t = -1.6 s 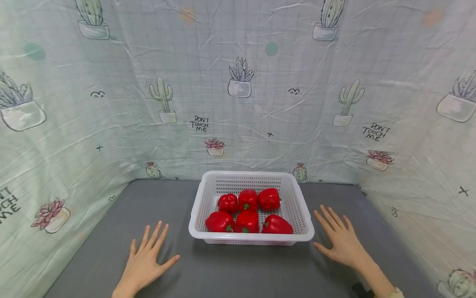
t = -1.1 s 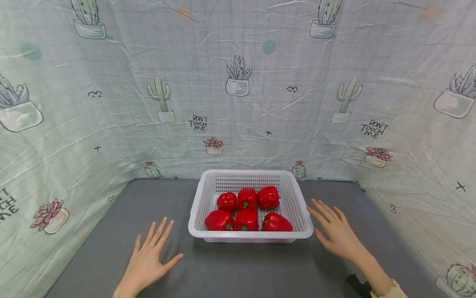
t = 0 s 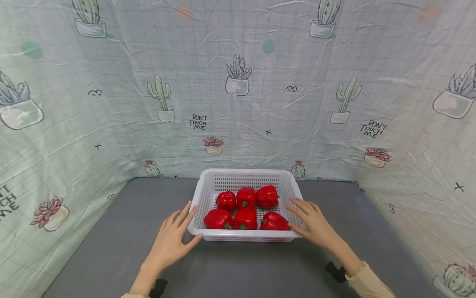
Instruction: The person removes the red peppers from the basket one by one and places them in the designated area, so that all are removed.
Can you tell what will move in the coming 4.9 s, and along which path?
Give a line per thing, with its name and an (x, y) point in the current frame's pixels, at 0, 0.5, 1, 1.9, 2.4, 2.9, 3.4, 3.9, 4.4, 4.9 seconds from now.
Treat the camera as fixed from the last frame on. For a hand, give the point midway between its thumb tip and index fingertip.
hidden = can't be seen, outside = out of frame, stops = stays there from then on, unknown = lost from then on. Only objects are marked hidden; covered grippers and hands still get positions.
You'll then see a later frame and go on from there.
red bell pepper: (274, 222) (274, 222) (274, 222) (274, 221) (274, 216) (274, 209) (277, 207) (290, 201) (303, 196) (316, 190)
right hand: (287, 219) (277, 217) (270, 219) (271, 225) (271, 220) (272, 211) (275, 207) (289, 204) (302, 197) (316, 190)

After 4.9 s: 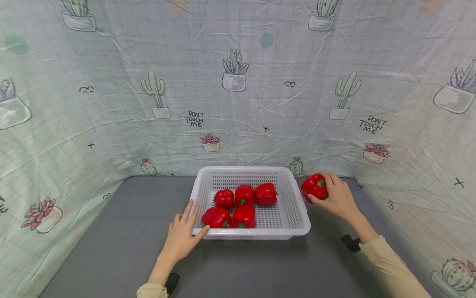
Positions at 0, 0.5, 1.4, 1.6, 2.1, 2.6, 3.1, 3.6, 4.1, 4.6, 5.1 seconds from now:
right hand: (315, 187) (318, 183) (315, 181) (314, 181) (311, 180) (312, 185) (312, 184) (312, 185) (312, 183) (299, 180) (284, 188)

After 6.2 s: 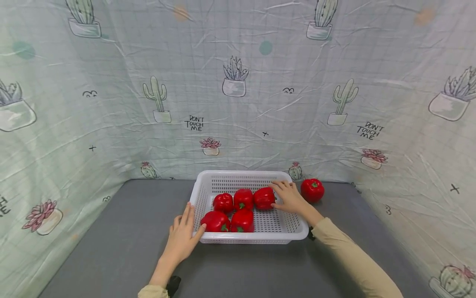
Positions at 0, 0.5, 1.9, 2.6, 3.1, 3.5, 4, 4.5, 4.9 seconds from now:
red bell pepper: (264, 199) (264, 199) (267, 202) (271, 195) (277, 199) (280, 204) (290, 207) (295, 209) (298, 208)
right hand: (269, 195) (266, 199) (268, 202) (271, 195) (276, 199) (276, 204) (286, 207) (292, 209) (294, 207)

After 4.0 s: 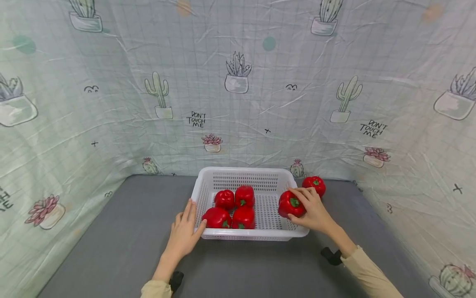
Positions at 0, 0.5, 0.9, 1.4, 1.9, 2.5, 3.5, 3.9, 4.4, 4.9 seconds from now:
red bell pepper: (292, 204) (296, 206) (299, 205) (311, 204) (322, 202) (330, 199) (337, 191) (336, 188) (334, 190) (334, 191)
right hand: (288, 204) (293, 207) (296, 205) (309, 202) (320, 201) (328, 196) (335, 188) (333, 185) (330, 189) (333, 192)

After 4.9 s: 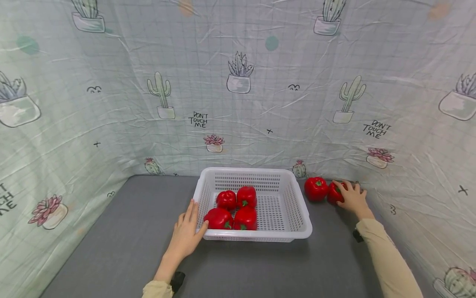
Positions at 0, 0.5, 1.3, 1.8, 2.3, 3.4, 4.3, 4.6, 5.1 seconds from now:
right hand: (335, 192) (334, 190) (325, 187) (309, 196) (285, 213) (249, 220) (245, 222) (248, 220) (248, 219)

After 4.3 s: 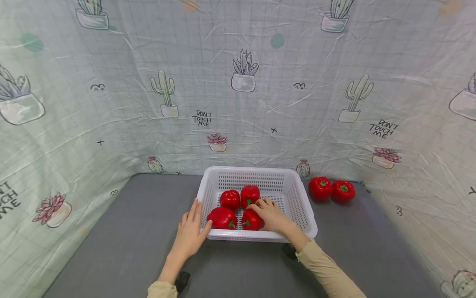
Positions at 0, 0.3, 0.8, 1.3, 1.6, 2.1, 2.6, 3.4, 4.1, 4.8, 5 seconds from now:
red bell pepper: (253, 219) (257, 218) (256, 218) (257, 211) (262, 209) (273, 208) (286, 207) (312, 207) (328, 204) stops
right hand: (249, 222) (252, 220) (252, 219) (253, 213) (258, 210) (269, 208) (283, 209) (310, 205) (329, 200) stops

